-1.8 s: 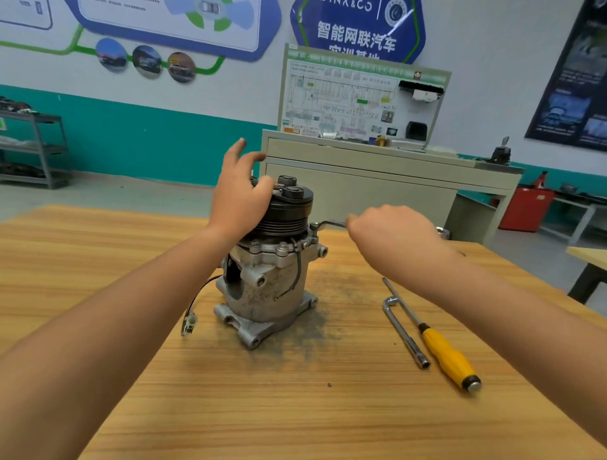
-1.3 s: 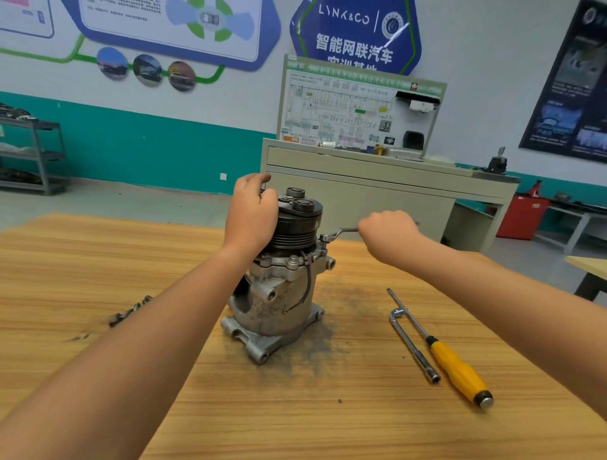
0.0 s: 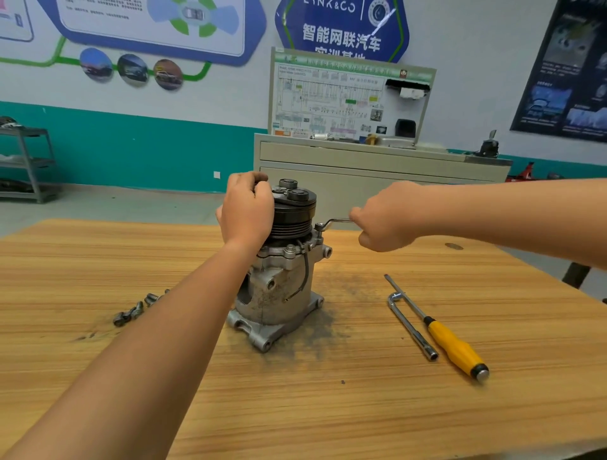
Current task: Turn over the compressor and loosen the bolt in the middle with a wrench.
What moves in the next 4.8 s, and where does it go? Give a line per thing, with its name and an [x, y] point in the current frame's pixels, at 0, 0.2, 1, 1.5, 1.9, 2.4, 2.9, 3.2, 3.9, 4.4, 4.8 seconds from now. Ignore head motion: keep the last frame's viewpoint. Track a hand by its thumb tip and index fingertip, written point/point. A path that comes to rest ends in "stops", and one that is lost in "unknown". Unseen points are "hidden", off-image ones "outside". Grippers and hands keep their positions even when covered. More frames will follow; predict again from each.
silver double ring wrench: [358, 221] [360, 218] [365, 224] [342, 224] [358, 206] [380, 244] [362, 305] [360, 307] [360, 313] [359, 316] [368, 311]
small steel bolt: [319, 230] [320, 231] [321, 231] [318, 229] [320, 231] [318, 232] [317, 231] [326, 187] [113, 324] [90, 315] [111, 316]
left hand: [258, 179]/[268, 175] [257, 182]/[268, 178] [256, 183]/[267, 182] [256, 182]/[267, 181] [257, 183]/[269, 181] [261, 180]/[260, 164] [323, 226]/[325, 223] [330, 175]/[335, 169] [120, 328]/[113, 323] [91, 315]/[84, 313] [104, 310]/[102, 295]
right hand: [358, 225]/[363, 222] [368, 213]/[367, 218] [361, 225]/[355, 226] [361, 228]/[353, 230] [366, 212]/[349, 200] [378, 230]/[369, 235] [357, 282]/[352, 283] [355, 285]/[350, 287] [351, 291]/[348, 295] [347, 296]/[345, 299] [360, 287]/[353, 291]

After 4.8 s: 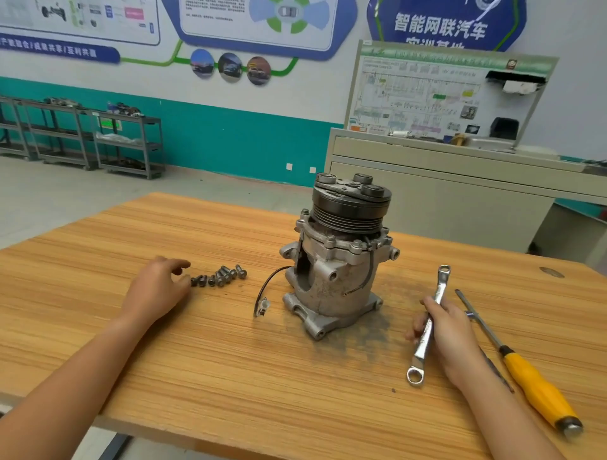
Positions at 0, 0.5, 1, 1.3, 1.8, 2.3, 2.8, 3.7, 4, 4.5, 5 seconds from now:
silver double ring wrench: [430, 324] [429, 294] [393, 248] [388, 250] [418, 260] [450, 250] [449, 256] [432, 248] [438, 246] [445, 232] [406, 216]
left hand: [188, 273]/[187, 260] [329, 249]/[300, 208] [309, 237]/[294, 212] [278, 227]/[293, 232] [282, 236]/[296, 253] [309, 258]/[311, 257] stops
right hand: [424, 296]/[415, 299] [410, 283]/[400, 284] [344, 245]/[381, 255] [340, 249]/[377, 258] [368, 254]/[405, 261] [437, 240]/[429, 262] [424, 244]/[417, 234] [439, 246]/[413, 222] [430, 241]/[407, 218] [451, 234]/[420, 215] [417, 213]/[403, 205]

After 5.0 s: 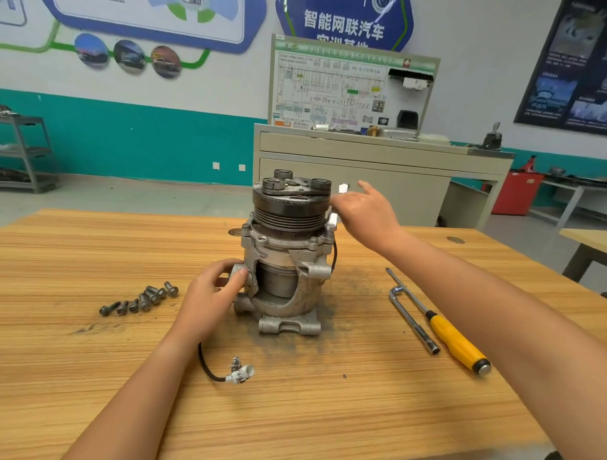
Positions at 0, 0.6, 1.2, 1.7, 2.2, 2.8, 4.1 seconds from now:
silver double ring wrench: [337, 207] [379, 240] [364, 234] [380, 221] [359, 203] [365, 247] [371, 217]
right hand: [346, 203]/[332, 196] [380, 243]/[377, 250] [365, 240]/[362, 238] [375, 211]/[342, 195] [362, 203]/[354, 196] [366, 243]/[356, 244] [360, 215]/[358, 210]

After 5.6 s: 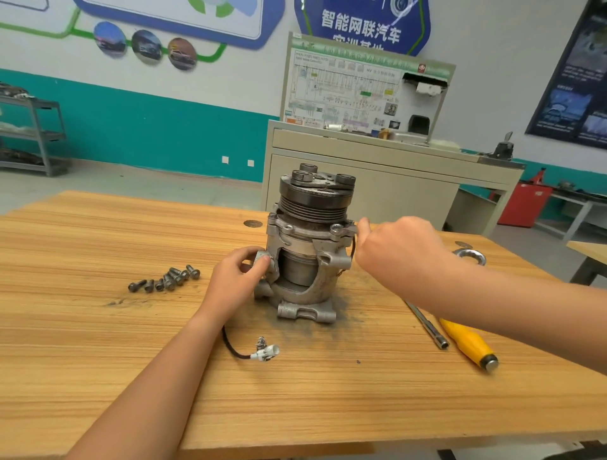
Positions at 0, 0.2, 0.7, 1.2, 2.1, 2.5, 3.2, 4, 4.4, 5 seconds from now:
silver double ring wrench: [398, 243] [398, 236] [380, 230] [364, 217] [389, 228] [396, 228] [407, 205] [395, 231] [389, 231] [376, 203]
right hand: [381, 236]/[352, 225] [396, 228]/[353, 202] [391, 230]/[351, 202] [382, 220]/[366, 210] [408, 232]/[372, 208] [406, 229]/[395, 223] [398, 206]/[396, 200] [406, 228]/[381, 213] [390, 230]/[388, 227] [379, 200]/[370, 180]

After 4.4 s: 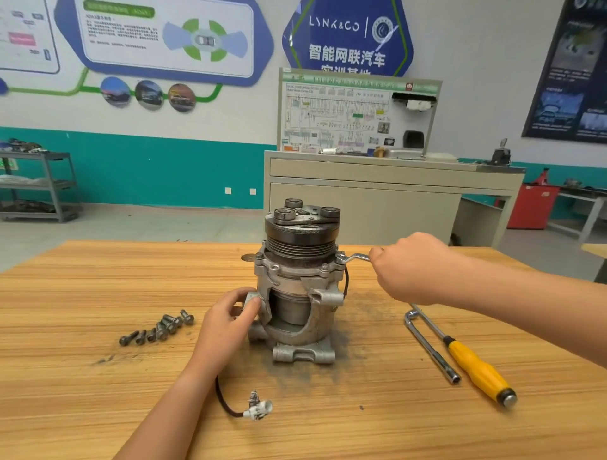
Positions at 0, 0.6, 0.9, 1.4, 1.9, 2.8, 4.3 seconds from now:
silver double ring wrench: [381, 262] [366, 233] [389, 281] [398, 265] [399, 255] [358, 229] [379, 254]
left hand: [257, 295]/[264, 289] [257, 295]/[263, 291] [253, 292]/[258, 305] [254, 296]/[262, 303] stops
right hand: [381, 261]/[381, 257] [369, 229]/[358, 209] [371, 270]/[357, 255] [390, 260]/[362, 242] [375, 251]/[372, 252] [371, 241]/[360, 235] [386, 253]/[373, 250]

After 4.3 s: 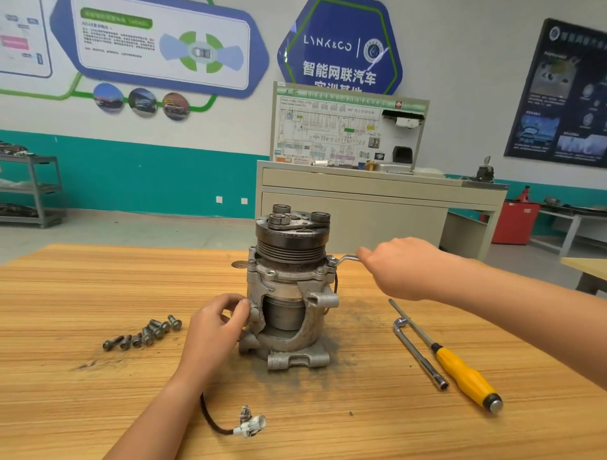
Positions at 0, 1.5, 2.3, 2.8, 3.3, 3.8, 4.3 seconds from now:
silver double ring wrench: [370, 260] [369, 284] [382, 278] [368, 266] [348, 256] [385, 277] [386, 278]
right hand: [377, 258]/[364, 256] [362, 275]/[348, 264] [367, 275]/[343, 260] [373, 262]/[353, 250] [361, 258]/[343, 246] [368, 265]/[356, 249] [376, 279]/[355, 268]

